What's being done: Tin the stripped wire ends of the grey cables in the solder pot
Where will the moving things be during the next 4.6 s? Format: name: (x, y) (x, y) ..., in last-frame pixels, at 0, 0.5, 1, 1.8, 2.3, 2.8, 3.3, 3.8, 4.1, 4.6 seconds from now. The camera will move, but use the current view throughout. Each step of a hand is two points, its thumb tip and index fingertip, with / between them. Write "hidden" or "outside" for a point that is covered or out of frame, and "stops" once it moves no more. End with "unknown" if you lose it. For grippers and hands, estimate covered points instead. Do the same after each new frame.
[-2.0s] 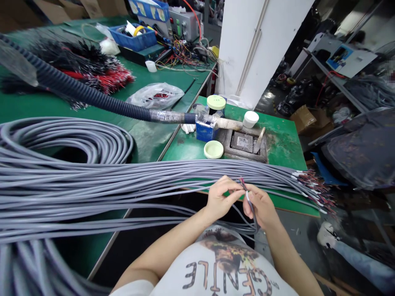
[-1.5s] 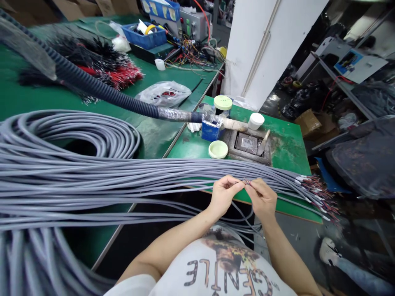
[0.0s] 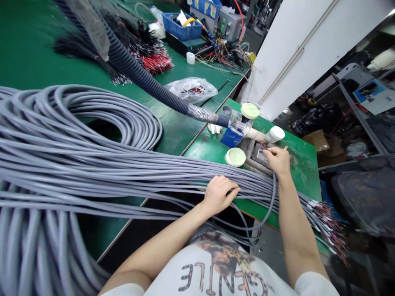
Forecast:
grey cable with stripped wire ends: (273, 196) (275, 199) (276, 199) (264, 200) (276, 194) (276, 196) (278, 200) (260, 217) (259, 228) (254, 220)
left hand: (238, 190)/(238, 189) (238, 190)/(238, 190) (238, 191)/(238, 190) (239, 190)/(238, 190) (238, 190)/(238, 190) (238, 191)/(238, 189) (238, 190)/(238, 189) (251, 184)/(250, 181) (253, 196)/(256, 194) (255, 197)/(257, 196)
right hand: (264, 151)/(263, 153) (271, 157)/(270, 158) (272, 157)/(270, 159) (240, 154)/(239, 157) (269, 152)/(268, 154) (271, 157)/(270, 158) (272, 158)/(270, 161) (253, 185)/(250, 188) (257, 196)/(255, 182) (259, 197)/(256, 190)

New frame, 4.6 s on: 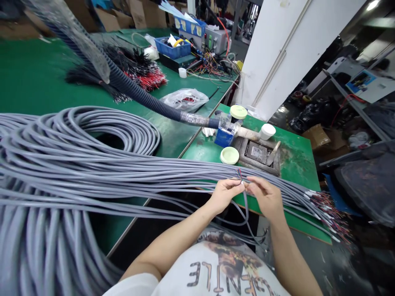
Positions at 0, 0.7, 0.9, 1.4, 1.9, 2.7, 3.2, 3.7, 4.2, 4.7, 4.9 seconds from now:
grey cable with stripped wire ends: (246, 207) (243, 212) (242, 208) (299, 194) (274, 173) (262, 174) (283, 168) (278, 169) (294, 176) (319, 229) (317, 238)
left hand: (245, 187)/(249, 187) (240, 185)/(243, 186) (236, 177)/(240, 179) (222, 176)/(223, 170) (222, 174)/(222, 170) (222, 175)/(222, 170) (222, 175)/(223, 171) (222, 175)/(223, 171) (222, 175)/(223, 171) (224, 177)/(224, 173) (237, 189)/(239, 186)
right hand: (249, 186)/(246, 180) (254, 185)/(249, 181) (250, 195)/(242, 187) (263, 155)/(257, 150) (243, 143)/(238, 143) (234, 142)/(231, 142) (266, 139)/(262, 137) (267, 140)/(265, 139) (278, 147)/(273, 144) (301, 205)/(297, 200) (299, 214)/(295, 209)

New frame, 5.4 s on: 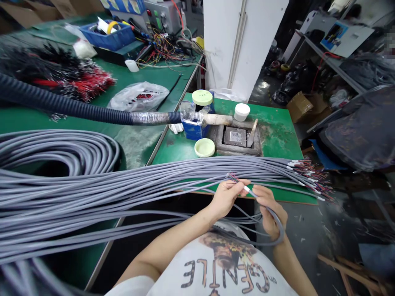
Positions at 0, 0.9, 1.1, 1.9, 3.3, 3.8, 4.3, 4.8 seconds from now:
grey cable with stripped wire ends: (280, 226) (260, 223) (242, 209) hidden hidden hidden hidden hidden
grey cable with stripped wire ends: (290, 190) (290, 190) (290, 190) (309, 197) (262, 222) (259, 229) stops
left hand: (244, 184)/(248, 187) (246, 183)/(246, 178) (242, 180)/(241, 179) (244, 181)/(242, 172) (246, 177)/(239, 178) (236, 177)/(232, 176) (233, 171)/(232, 168) (237, 183)/(240, 181)
right hand: (264, 208)/(261, 203) (289, 243)/(284, 224) (254, 224)/(247, 212) (330, 195)/(323, 181) (251, 199)/(245, 206) (242, 190)/(232, 190) (238, 189)/(231, 189) (241, 185)/(236, 196)

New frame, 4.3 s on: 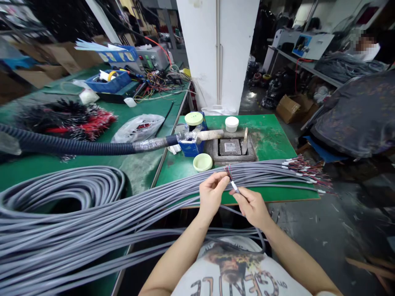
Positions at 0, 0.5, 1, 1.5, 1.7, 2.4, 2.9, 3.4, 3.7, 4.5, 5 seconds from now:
grey cable with stripped wire ends: (257, 228) (257, 227) (257, 218) (244, 186) (242, 182) (247, 171) (261, 167) (259, 166) (248, 180) (244, 181) (256, 165)
left hand: (227, 178)/(227, 175) (233, 188)/(235, 186) (228, 185)/(228, 186) (206, 185)/(204, 176) (207, 187)/(208, 179) (206, 187)/(208, 181) stops
right hand: (236, 194)/(230, 196) (237, 190)/(235, 201) (231, 185)/(234, 189) (209, 156)/(213, 159) (205, 157)/(208, 159) (216, 148)/(219, 150) (236, 141)/(239, 144) (234, 140)/(237, 143) (214, 149)/(218, 152) (207, 156)/(209, 158) (230, 142)/(233, 145)

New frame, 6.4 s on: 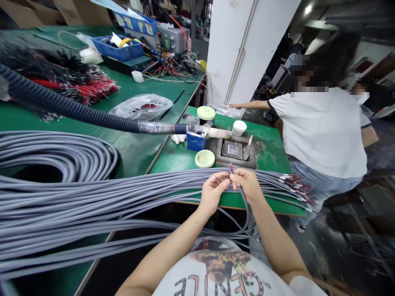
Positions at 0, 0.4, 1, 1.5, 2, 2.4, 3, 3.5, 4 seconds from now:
grey cable with stripped wire ends: (246, 210) (245, 210) (242, 215) (238, 220) (239, 220) (231, 221) (231, 222) (227, 216) (235, 212)
left hand: (229, 181)/(228, 175) (229, 183)/(231, 181) (235, 192)/(240, 194) (237, 201)/(240, 203) (238, 203)/(238, 205) (224, 193)/(228, 197) (224, 197)/(228, 205) (218, 187)/(223, 190) (215, 183)/(220, 181)
right hand: (231, 175)/(234, 183) (236, 187)/(231, 182) (240, 196)/(237, 187) (243, 179)/(241, 187) (231, 188)/(235, 195) (238, 190)/(237, 195) (223, 186)/(224, 187) (234, 188)/(228, 184) (225, 197)/(218, 190)

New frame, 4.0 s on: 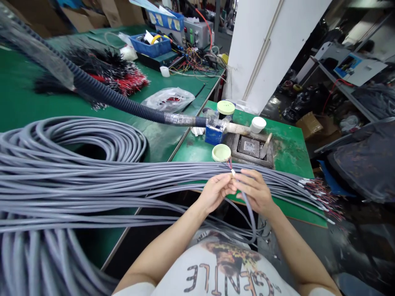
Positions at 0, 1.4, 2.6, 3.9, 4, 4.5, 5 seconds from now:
grey cable with stripped wire ends: (249, 210) (270, 161) (278, 163) (260, 216) (260, 216) (258, 216) (263, 210)
left hand: (231, 178)/(236, 177) (206, 171)/(207, 164) (207, 171)/(207, 165) (246, 197)/(245, 196) (245, 194)/(243, 193) (245, 194)/(244, 193) (251, 196)/(248, 196)
right hand: (240, 193)/(234, 185) (234, 130)/(232, 136) (263, 134)/(258, 136) (258, 216)/(259, 223) (257, 217)/(259, 224) (255, 217)/(257, 224) (248, 208)/(249, 195)

